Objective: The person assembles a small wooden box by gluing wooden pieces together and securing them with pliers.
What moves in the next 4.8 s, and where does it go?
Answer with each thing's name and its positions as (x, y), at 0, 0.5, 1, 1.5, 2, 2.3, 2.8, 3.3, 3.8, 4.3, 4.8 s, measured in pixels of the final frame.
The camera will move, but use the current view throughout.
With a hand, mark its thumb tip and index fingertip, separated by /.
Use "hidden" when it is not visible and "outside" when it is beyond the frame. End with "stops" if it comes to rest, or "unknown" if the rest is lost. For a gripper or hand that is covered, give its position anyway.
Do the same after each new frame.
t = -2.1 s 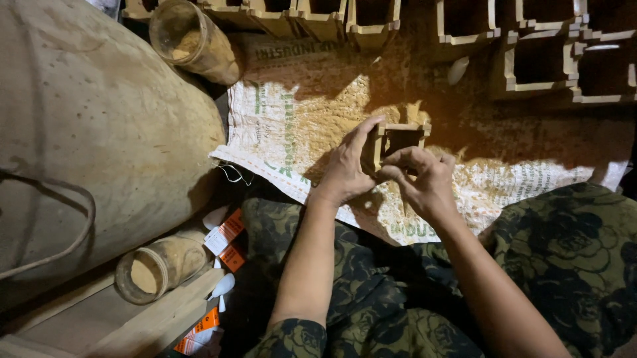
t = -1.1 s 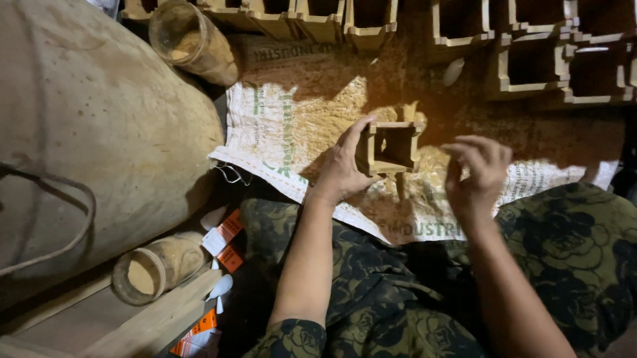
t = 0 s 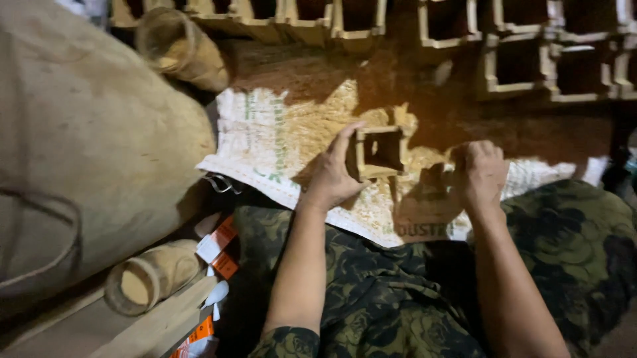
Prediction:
square wooden box: (379, 152) (373, 153) (371, 150) (371, 152) (361, 151) (359, 152) (362, 153) (364, 153) stops
small white glue bottle: (443, 73) (443, 73) (443, 73) (439, 81) (431, 180) (418, 193) stops
left hand: (375, 183)/(367, 123) (371, 183)/(359, 124) (369, 181)/(356, 121) (369, 187)/(352, 129) (361, 185)/(342, 129) (360, 185)/(340, 130) (362, 186)/(343, 131) (363, 187)/(344, 132) stops
right hand: (456, 158)/(457, 157) (621, 155)/(630, 154) (428, 117)/(445, 110) (432, 92)/(438, 93) (429, 187)/(440, 171) (419, 194)/(426, 181) (423, 193)/(426, 183) stops

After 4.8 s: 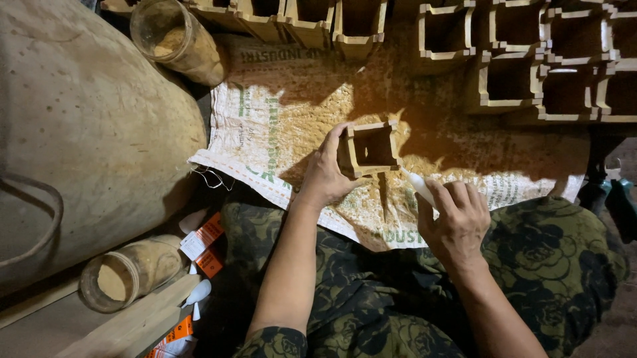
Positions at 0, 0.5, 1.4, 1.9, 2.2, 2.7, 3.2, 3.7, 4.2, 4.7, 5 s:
square wooden box: (370, 149) (371, 150) (376, 152) (383, 156) stops
small white glue bottle: (421, 186) (422, 187) (441, 179) (438, 155) (435, 155) (439, 157) (411, 152) (395, 150) (400, 152) (410, 152) (400, 147)
left hand: (368, 183)/(353, 128) (369, 181)/(353, 126) (374, 183)/(361, 125) (373, 187)/(368, 132) (377, 186)/(369, 132) (376, 187)/(370, 132) (374, 188)/(368, 134) stops
right hand: (425, 191)/(428, 185) (425, 192)/(429, 187) (440, 184)/(446, 175) (441, 158)/(445, 149) (442, 161)/(441, 152) (445, 169)/(443, 153) (414, 161)/(416, 145) (409, 162)/(406, 146) (416, 164)/(408, 148) (417, 161)/(418, 146) (415, 162)/(409, 143)

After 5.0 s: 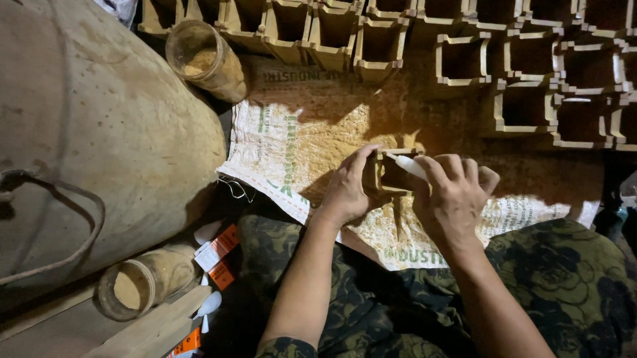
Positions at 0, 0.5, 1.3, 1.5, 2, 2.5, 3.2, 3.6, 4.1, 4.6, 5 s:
square wooden box: (394, 172) (392, 171) (389, 170) (389, 170) (389, 170) (383, 172) (382, 163) (376, 154) (364, 135) (454, 65) (429, 52)
square wooden box: (462, 61) (462, 61) (462, 61) (462, 61) (462, 61) (462, 61) (462, 61) (457, 63) (476, 106) (502, 173) (497, 176)
small white glue bottle: (411, 166) (427, 178) (400, 202) (400, 203) (404, 202) (440, 206) (453, 186) (430, 114) (442, 155) (457, 210) (455, 213)
left hand: (380, 198)/(376, 154) (381, 202)/(375, 150) (377, 193)/(373, 142) (366, 198)/(377, 142) (377, 192)/(374, 144) (387, 196)/(366, 139) (384, 188)/(361, 139) (385, 181)/(346, 133) (373, 164)/(326, 119) (443, 99)/(438, 67) (405, 70)/(411, 74)
right hand: (425, 181)/(419, 163) (432, 185)/(432, 169) (407, 203)/(406, 198) (405, 204)/(406, 198) (408, 205)/(406, 196) (441, 216)/(447, 203) (446, 193)/(459, 182) (435, 122)/(431, 106) (425, 162)/(434, 149) (450, 217)/(459, 203) (449, 219)/(456, 206)

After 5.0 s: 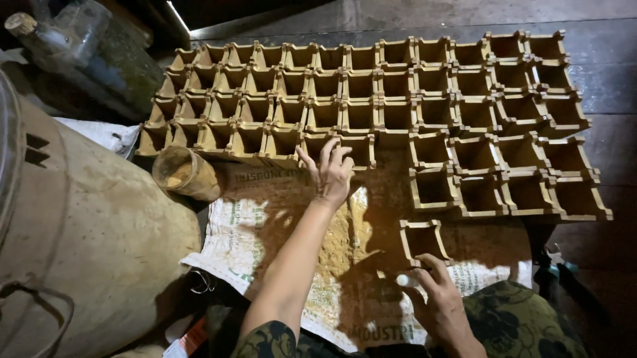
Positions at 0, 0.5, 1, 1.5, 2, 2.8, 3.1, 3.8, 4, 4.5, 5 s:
square wooden box: (355, 153) (367, 141) stops
small white glue bottle: (408, 281) (402, 285) (418, 289) (396, 281) (380, 267) (376, 278) (381, 282) (381, 285) (383, 285) (369, 288) (365, 286)
pliers with teal and black handles: (559, 272) (559, 272) (559, 272) (550, 243) (600, 239) (412, 287) (405, 292) (405, 289) (405, 290) (511, 237) (531, 226)
left hand: (347, 164)/(351, 167) (347, 193)/(341, 171) (411, 289)/(409, 264) (392, 275)/(398, 278) (381, 256)/(383, 252) (379, 271)/(384, 264) (382, 270)/(386, 266) (384, 271)/(390, 273) (378, 266)/(390, 275) (356, 268)/(373, 277) (351, 267)/(365, 274)
right hand: (404, 288)/(407, 274) (405, 284)/(400, 268) (405, 291)/(411, 280) (523, 249)/(579, 237) (579, 238)/(595, 235) (414, 303)/(411, 281) (406, 308)/(404, 278) (398, 311)/(395, 284) (410, 301)/(398, 293) (523, 253)/(513, 233) (530, 227)/(557, 227)

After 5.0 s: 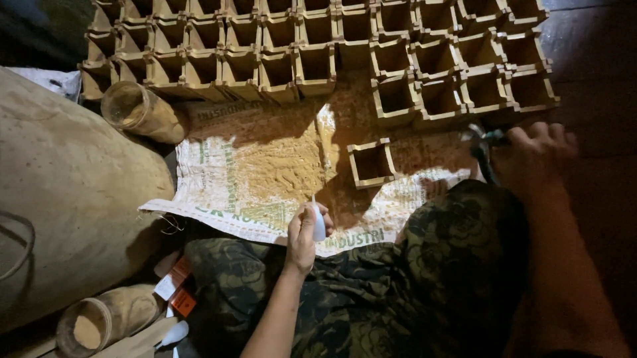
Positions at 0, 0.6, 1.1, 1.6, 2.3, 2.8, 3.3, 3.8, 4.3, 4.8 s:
square wooden box: (371, 164) (371, 164) (371, 164) (358, 161) (248, 169) (243, 169) (223, 161) (240, 161) (249, 157) (283, 159)
small white glue bottle: (317, 222) (348, 206) (425, 145) (432, 158) (443, 164) (442, 168) (429, 173) stops
pliers with teal and black handles: (486, 147) (482, 176) stops
left hand: (309, 208)/(325, 213) (352, 199)/(353, 194) (370, 202)/(363, 185) (355, 185)/(357, 181) (240, 183)/(242, 190) (246, 181)/(250, 184) (228, 178)/(232, 192) (246, 179)/(244, 179) (261, 180)/(250, 175) (282, 182)/(276, 173)
right hand: (486, 150)/(512, 146) (354, 228)/(353, 196) (417, 148)/(424, 142) (434, 167)/(437, 155) (445, 174)/(449, 160) (440, 176)/(452, 160) (451, 174)/(447, 158) (308, 216)/(295, 189) (342, 198)/(332, 170) (347, 176)/(348, 173)

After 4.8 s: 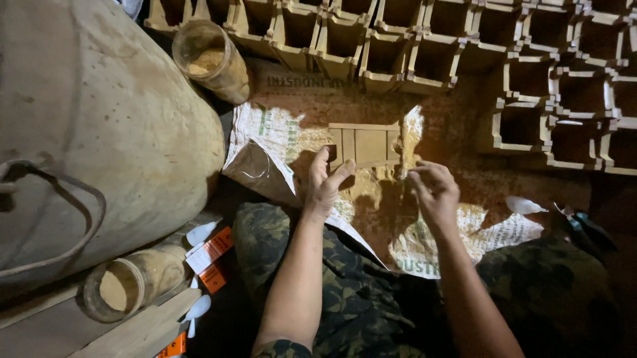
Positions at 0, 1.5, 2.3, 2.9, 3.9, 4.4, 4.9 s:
square wooden box: (363, 145) (385, 165) (387, 168) (388, 168) (386, 163) (387, 162) (371, 151)
left hand: (342, 165)/(335, 153) (369, 195)/(360, 171) (370, 193)/(363, 170) (370, 193)/(364, 170) (372, 188)/(365, 170) (372, 187)/(364, 167) (365, 178)/(353, 161)
right hand: (408, 176)/(410, 173) (408, 185)/(418, 172) (416, 192)/(427, 175) (412, 187)/(422, 174) (406, 179)/(419, 174) (393, 192)/(424, 162) (392, 199)/(394, 199)

